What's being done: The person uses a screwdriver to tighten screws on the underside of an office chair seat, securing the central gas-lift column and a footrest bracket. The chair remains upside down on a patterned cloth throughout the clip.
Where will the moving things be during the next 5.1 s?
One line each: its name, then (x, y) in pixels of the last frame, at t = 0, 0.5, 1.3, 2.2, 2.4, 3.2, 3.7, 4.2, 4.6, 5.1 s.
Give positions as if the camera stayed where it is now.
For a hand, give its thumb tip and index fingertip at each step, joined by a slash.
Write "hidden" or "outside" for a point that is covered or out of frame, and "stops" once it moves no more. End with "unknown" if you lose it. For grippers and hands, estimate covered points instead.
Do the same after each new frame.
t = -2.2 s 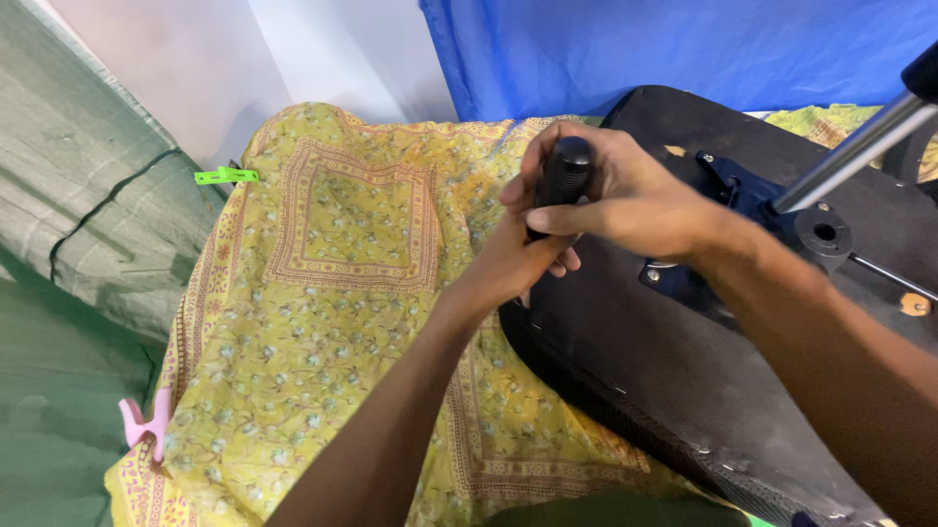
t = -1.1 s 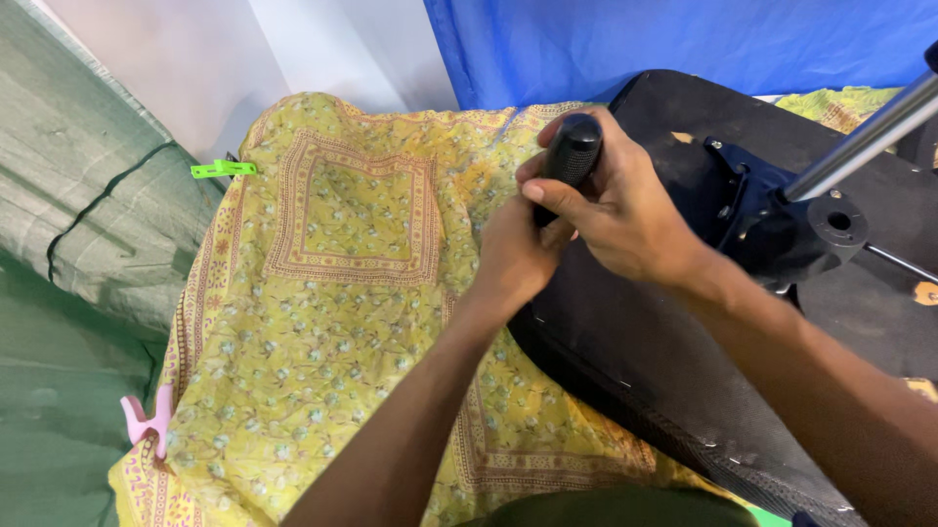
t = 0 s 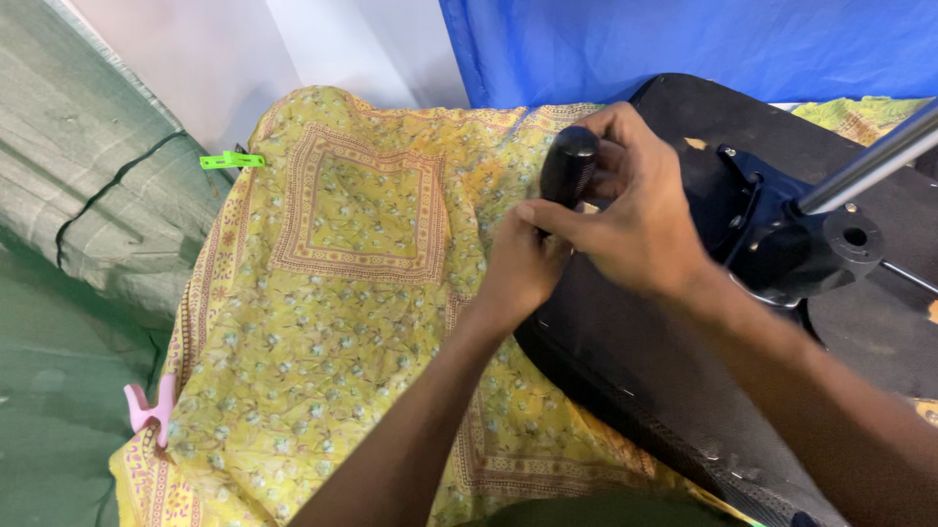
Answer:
black-handled screwdriver: (564, 177) (580, 165) (584, 171) (583, 170) (576, 170) (593, 173) (599, 175) (603, 180) (589, 173) (591, 179)
left hand: (576, 219)/(579, 226) (590, 205)/(573, 174) (590, 211)/(567, 167) (586, 212)/(571, 213) (572, 209)/(572, 187) (591, 206)/(580, 176) (601, 220)/(598, 215) (598, 222)/(596, 213) (596, 210)/(576, 220) (589, 214)/(598, 223)
right hand: (528, 204)/(566, 147) (548, 190)/(556, 143) (539, 186)/(566, 147) (550, 201)/(573, 141) (538, 202)/(582, 150) (538, 174)/(575, 152) (567, 202)/(577, 136) (565, 203)/(593, 150) (562, 207)/(583, 139) (549, 208)/(567, 134)

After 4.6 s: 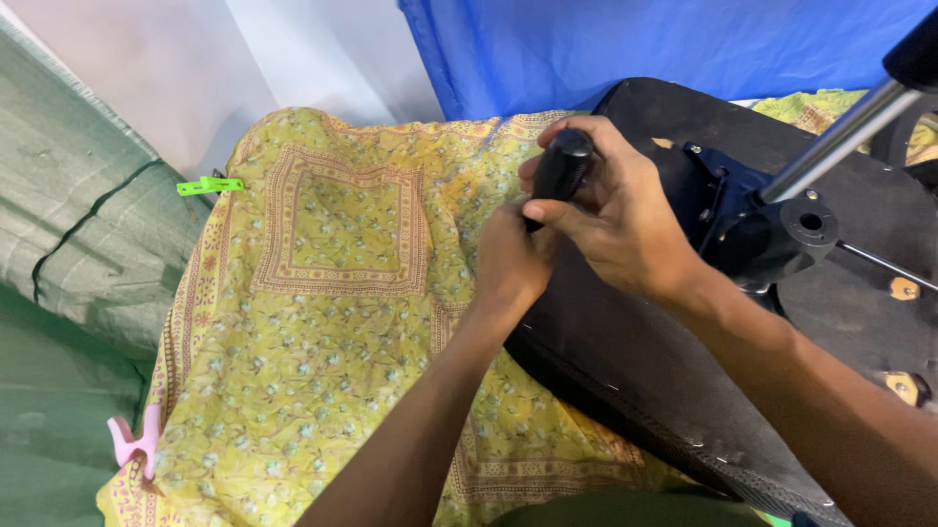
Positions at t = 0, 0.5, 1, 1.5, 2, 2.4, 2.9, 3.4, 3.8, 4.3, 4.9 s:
black-handled screwdriver: (557, 176) (559, 181) (552, 175) (555, 182) (547, 177) (542, 172) (530, 180) (517, 175) (580, 176) (631, 271) (564, 192)
left hand: (569, 211)/(551, 222) (563, 215)/(572, 223) (560, 220)/(547, 222) (565, 221)/(568, 232) (550, 216)/(546, 220) (564, 214)/(562, 225) (552, 236)/(536, 231) (552, 229)/(540, 224) (521, 303)/(514, 275) (517, 275)/(516, 272) (514, 302)/(506, 283)
right hand: (530, 211)/(545, 143) (516, 213)/(526, 140) (518, 206)/(562, 158) (537, 210)/(528, 159) (507, 201)/(555, 153) (530, 205)/(526, 141) (508, 212)/(531, 151) (529, 189)/(519, 105) (575, 166)/(581, 86) (584, 223)/(584, 196) (556, 132)/(569, 128)

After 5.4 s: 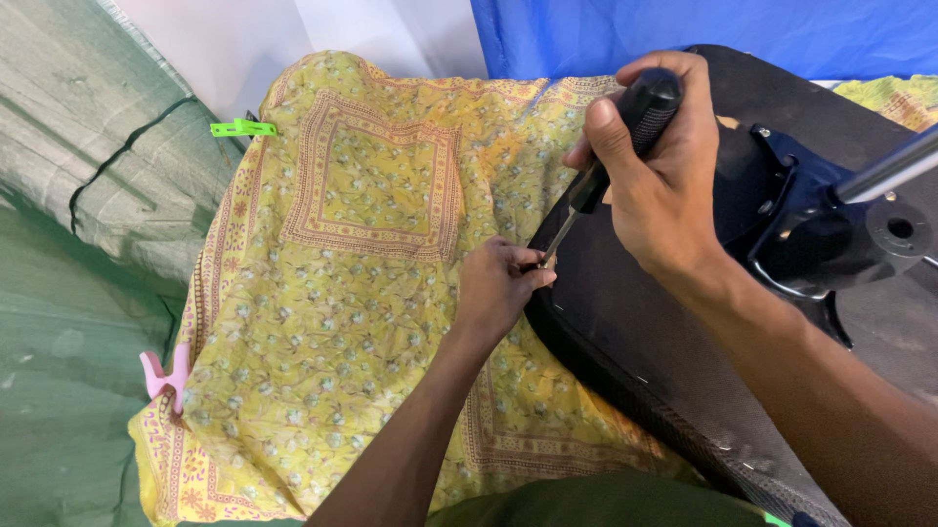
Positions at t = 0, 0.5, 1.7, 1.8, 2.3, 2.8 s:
black-handled screwdriver: (607, 158) (577, 167) (565, 168) (574, 164) (583, 153) (579, 162)
left hand: (551, 281)/(546, 256) (545, 271)/(539, 258) (539, 255)/(536, 256) (545, 258)/(540, 245) (543, 247)/(543, 244) (559, 262)/(544, 236)
right hand: (600, 107)/(621, 96) (549, 183)/(564, 137) (553, 172)/(575, 140) (539, 145)/(578, 123) (598, 148)/(587, 87) (577, 167)/(542, 100)

